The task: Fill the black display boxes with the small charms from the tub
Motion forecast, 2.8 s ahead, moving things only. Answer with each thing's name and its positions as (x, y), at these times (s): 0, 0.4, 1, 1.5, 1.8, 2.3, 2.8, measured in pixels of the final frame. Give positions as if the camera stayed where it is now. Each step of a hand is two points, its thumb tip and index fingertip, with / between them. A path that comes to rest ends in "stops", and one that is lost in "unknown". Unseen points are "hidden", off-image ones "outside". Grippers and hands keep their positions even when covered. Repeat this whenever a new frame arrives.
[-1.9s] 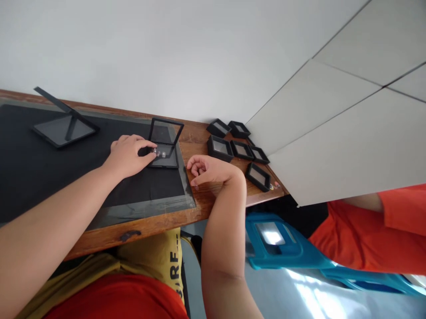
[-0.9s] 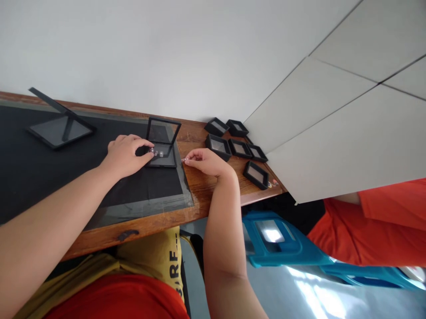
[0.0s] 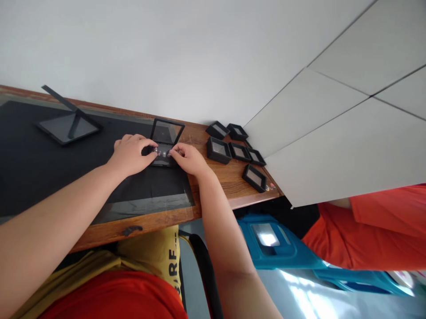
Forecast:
left hand: (155, 151)/(155, 147) (155, 151)/(154, 145) (155, 151)/(153, 141) (154, 151)/(150, 141) (154, 151)/(149, 141) (155, 151)/(151, 142) (156, 152)/(156, 148)
right hand: (170, 152)/(171, 157) (170, 153)/(171, 155) (170, 150)/(173, 147) (164, 153)/(174, 153) stops

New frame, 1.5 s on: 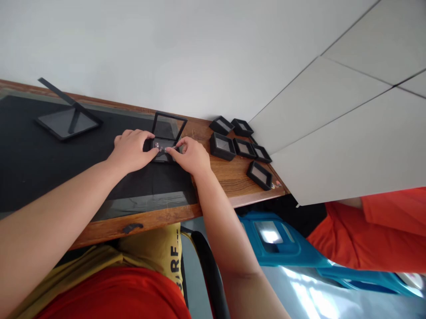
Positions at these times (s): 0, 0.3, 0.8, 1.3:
right hand: (166, 149)/(177, 150) (166, 152)/(174, 151) (170, 156)/(176, 149) (171, 157)/(176, 150)

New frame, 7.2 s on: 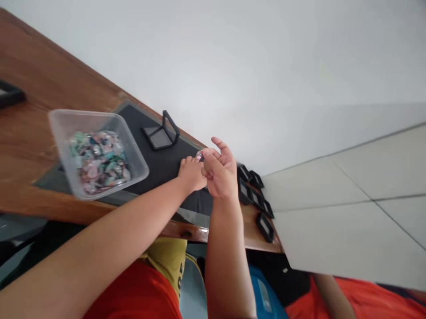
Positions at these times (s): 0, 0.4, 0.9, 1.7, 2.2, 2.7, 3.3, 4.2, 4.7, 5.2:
shiny pink and silver charm: (198, 157) (229, 174) (222, 182) (222, 184) (223, 183) (223, 184) (224, 184) (223, 182) (222, 182) (226, 183)
small clear plastic piece: hidden hidden hidden hidden hidden hidden hidden (221, 188) (195, 201) (195, 201)
left hand: (209, 172)/(207, 163) (211, 181)/(218, 166) (217, 189)/(226, 175) (219, 189)/(220, 181) (221, 189)/(220, 179) (224, 184)/(219, 175) (225, 186)/(221, 177) (228, 188)/(223, 176) (227, 184)/(222, 170) (231, 186)/(224, 173)
right hand: (202, 148)/(212, 140) (234, 170)/(237, 167) (229, 180)/(228, 174) (231, 182)/(227, 175) (231, 182)/(230, 175) (233, 182)/(230, 176) (231, 182)/(230, 177) (227, 178)/(226, 175) (227, 179)/(226, 175) (230, 181)/(229, 176)

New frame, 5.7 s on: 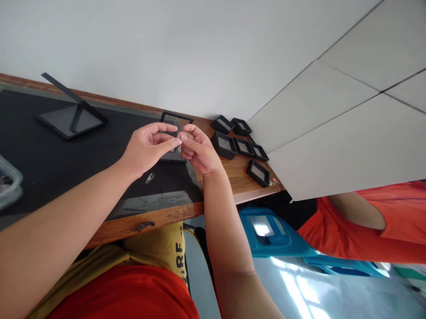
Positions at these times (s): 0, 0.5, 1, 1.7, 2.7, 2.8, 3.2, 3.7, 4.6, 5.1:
shiny pink and silver charm: (180, 141) (178, 137) (170, 138) (171, 143) (172, 143) (173, 144) (173, 144) (173, 143) (176, 149) (177, 149)
left hand: (189, 143)/(178, 131) (182, 137)/(174, 129) (173, 135)/(169, 131) (172, 142)/(168, 133) (177, 143)/(173, 137) (177, 143)/(173, 137) (176, 142)/(173, 136) (175, 143)/(173, 137) (163, 127)/(164, 131) (166, 129)/(164, 132)
right hand: (180, 135)/(185, 130) (179, 135)/(183, 124) (166, 149)/(170, 124) (168, 149)/(171, 132) (168, 154)/(179, 130) (168, 152)/(179, 131) (168, 152)/(179, 130) (168, 152)/(177, 129) (174, 155)/(177, 136) (176, 156)/(177, 137)

